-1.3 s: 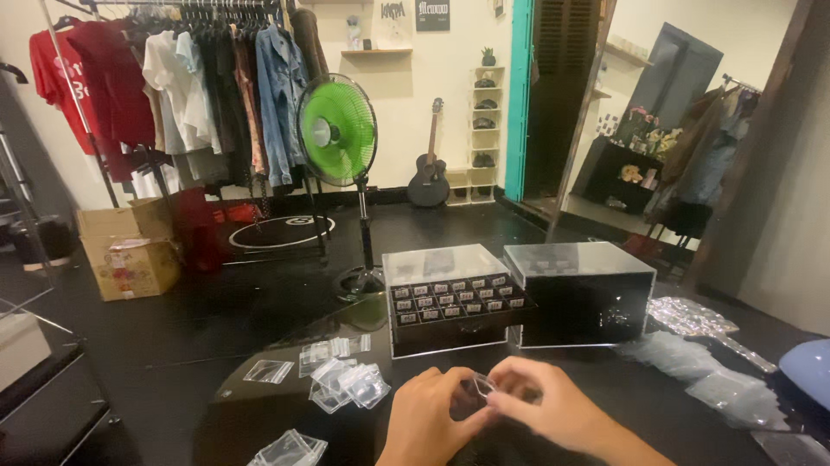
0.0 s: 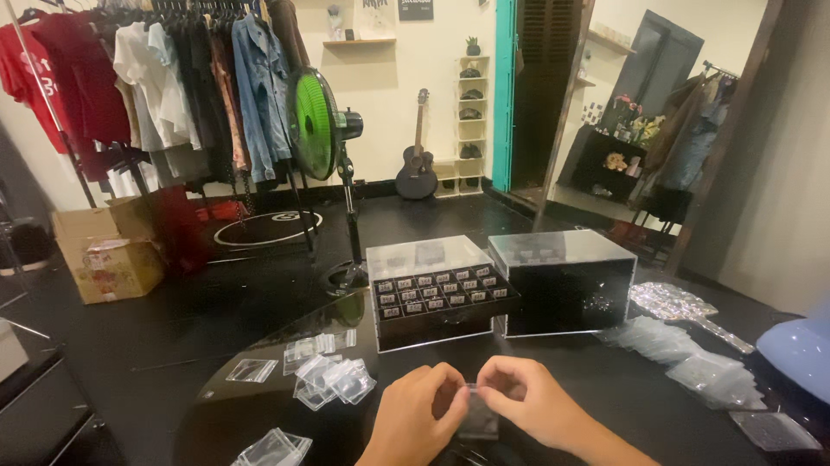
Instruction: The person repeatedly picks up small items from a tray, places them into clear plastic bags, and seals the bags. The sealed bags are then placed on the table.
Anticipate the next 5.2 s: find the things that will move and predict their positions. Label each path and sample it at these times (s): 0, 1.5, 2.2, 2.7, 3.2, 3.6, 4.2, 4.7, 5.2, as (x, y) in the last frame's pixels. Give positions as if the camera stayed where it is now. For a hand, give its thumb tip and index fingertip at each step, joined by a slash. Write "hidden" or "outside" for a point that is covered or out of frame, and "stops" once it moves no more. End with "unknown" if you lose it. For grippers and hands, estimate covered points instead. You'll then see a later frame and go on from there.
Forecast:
small clear zip bag: (477, 413) (470, 412) (469, 413) (473, 416) (469, 419) (470, 419) (645, 328) (618, 337) hidden
left hand: (465, 395)/(458, 398) (465, 402)/(461, 402) (464, 392)/(462, 399) (463, 393)/(469, 393) (463, 393)/(461, 398) (464, 389)/(464, 393) (416, 379)/(403, 393) (340, 379)/(325, 372) (360, 339)/(357, 321)
right hand: (480, 392)/(483, 398) (469, 396)/(473, 401) (479, 389)/(479, 396) (480, 389)/(482, 396) (477, 393)/(478, 397) (477, 391)/(477, 389) (648, 313)/(650, 314) (619, 304)/(615, 315) (531, 336)/(524, 346)

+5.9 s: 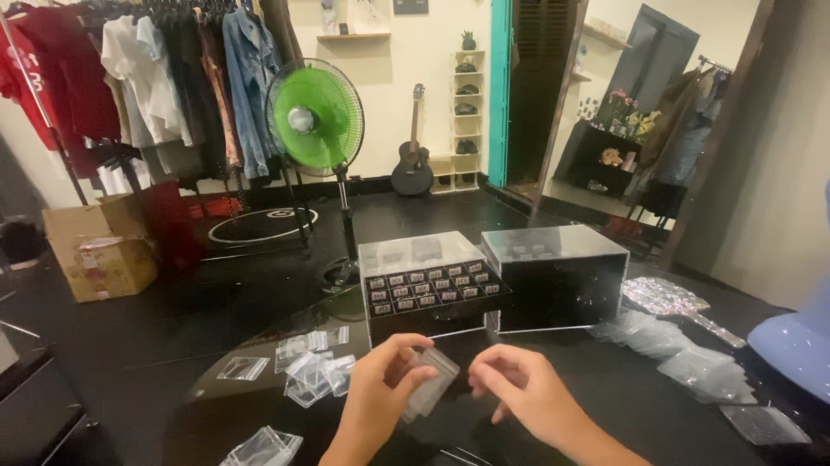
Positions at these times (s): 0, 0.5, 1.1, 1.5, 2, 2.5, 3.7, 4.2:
small clear zip bag: (432, 379) (448, 390) (453, 407) (458, 417) (461, 416) (465, 418) (461, 398) (459, 396)
small clear zip bag: (423, 392) (336, 372) (325, 396) stops
left hand: (436, 372)/(433, 350) (342, 336)/(331, 353) (423, 368)/(432, 371) (456, 394)/(465, 398) (459, 394)/(467, 397) (462, 415)/(472, 409) (470, 409)/(467, 382) (468, 409)/(465, 381)
right hand: (476, 370)/(472, 380) (475, 386)/(468, 386) (474, 397)/(481, 407) (471, 399)/(476, 411) (472, 395)/(475, 413) (468, 400)/(476, 408) (455, 300)/(453, 300) (463, 296)/(462, 300)

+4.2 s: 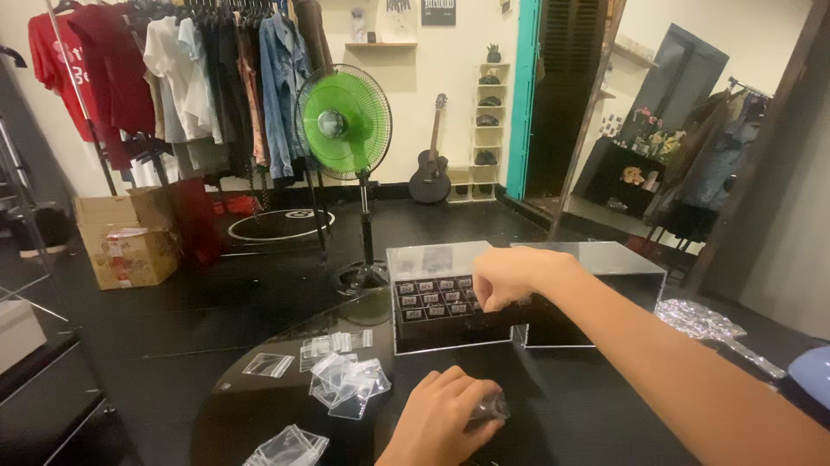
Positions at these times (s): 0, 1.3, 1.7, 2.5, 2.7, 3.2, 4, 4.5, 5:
small clear zip bag: (489, 409) (478, 399) (483, 401) (502, 421) (495, 416) (492, 416) (497, 417) (494, 424) (497, 424)
left hand: (497, 423)/(495, 393) (493, 414)/(482, 385) (514, 432)/(483, 395) (488, 417)/(484, 414) (485, 411)/(479, 409) (487, 409)/(480, 406) (487, 410)/(481, 410) (489, 416)/(484, 414) (492, 404)/(492, 404)
right hand: (496, 307)/(494, 311) (494, 384)/(488, 396) (496, 399)/(491, 397) (498, 410)/(502, 416) (497, 403)/(499, 412) (496, 406)/(494, 408) (502, 400)/(504, 407) (499, 409)/(499, 415) (503, 394)/(503, 405)

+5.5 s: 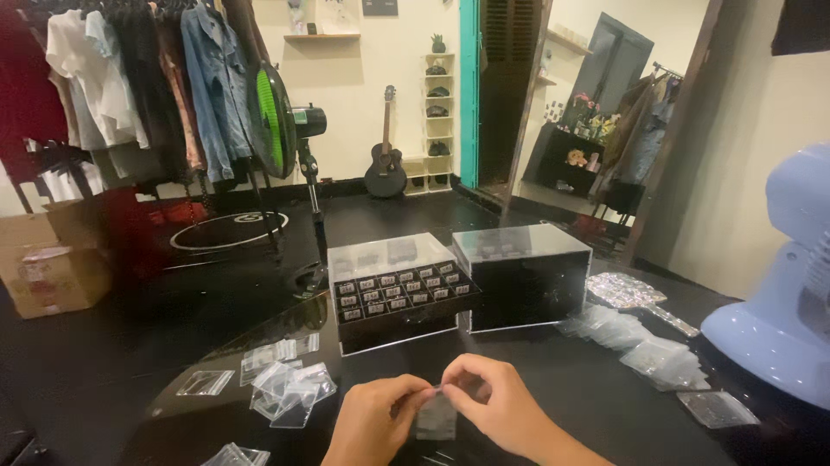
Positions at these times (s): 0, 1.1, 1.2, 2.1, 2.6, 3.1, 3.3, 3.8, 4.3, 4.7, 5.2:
small clear zip bag: (436, 414) (434, 422) (434, 424) (433, 420) (575, 306) (576, 324) hidden hidden hidden hidden hidden
small clear zip bag: (294, 408) (294, 408) (294, 408) (294, 408) (294, 408) hidden hidden hidden (386, 368) (419, 431) (431, 428)
left hand: (430, 394)/(429, 399) (426, 397)/(424, 400) (430, 399)/(424, 404) (425, 395)/(422, 402) (404, 390)/(378, 421) (313, 378)/(311, 372) (306, 394)/(298, 389) (285, 370)/(292, 364) (381, 373)/(383, 369) (430, 398)/(422, 401) (432, 403)/(434, 397)
right hand: (445, 387)/(446, 395) (443, 400)/(444, 409) (438, 401)/(444, 413) (439, 398)/(447, 405) (581, 288)/(590, 289) (596, 311)/(595, 317) (570, 303)/(566, 304) (502, 340)/(497, 344) (450, 372)/(442, 375) (435, 399)/(438, 414) (447, 405)/(446, 412)

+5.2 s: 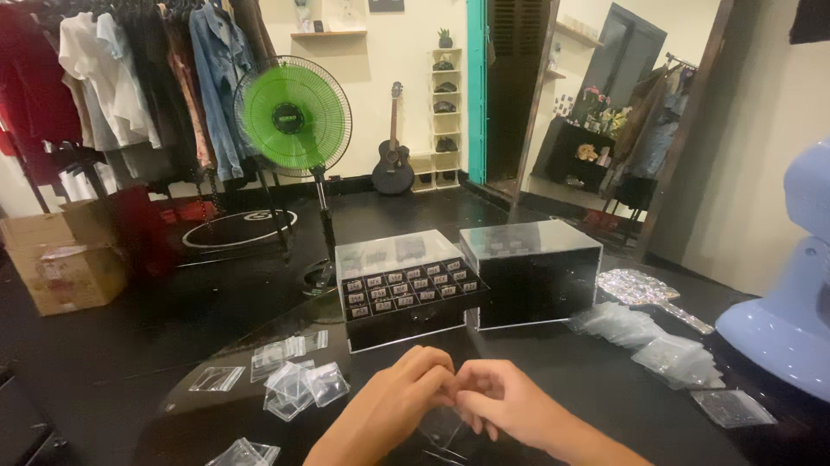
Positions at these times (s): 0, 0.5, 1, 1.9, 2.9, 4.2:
small clear zip bag: (441, 422) (440, 399) (449, 410) (450, 411) (430, 386) (417, 376)
left hand: (442, 397)/(444, 391) (471, 426)/(450, 373) (469, 424)/(461, 388) (471, 411)/(461, 391) (443, 392)/(435, 372) (435, 383)/(422, 367)
right hand: (457, 399)/(456, 406) (459, 388)/(464, 396) (459, 407)/(460, 410) (464, 405)/(466, 406) (436, 293)/(434, 301) (424, 353)/(430, 361)

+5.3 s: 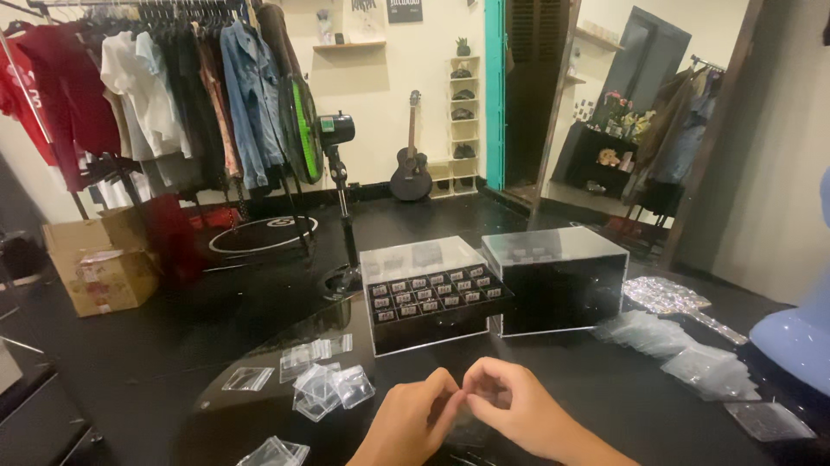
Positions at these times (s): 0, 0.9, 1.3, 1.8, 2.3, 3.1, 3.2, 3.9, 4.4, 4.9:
left hand: (461, 399)/(453, 405) (454, 400)/(448, 408) (451, 395)/(450, 402) (449, 399)/(446, 403) (458, 396)/(451, 399) (452, 394)/(452, 396) (448, 395)/(450, 400) (447, 402)/(438, 409) (440, 395)/(441, 397) (442, 392)/(447, 396)

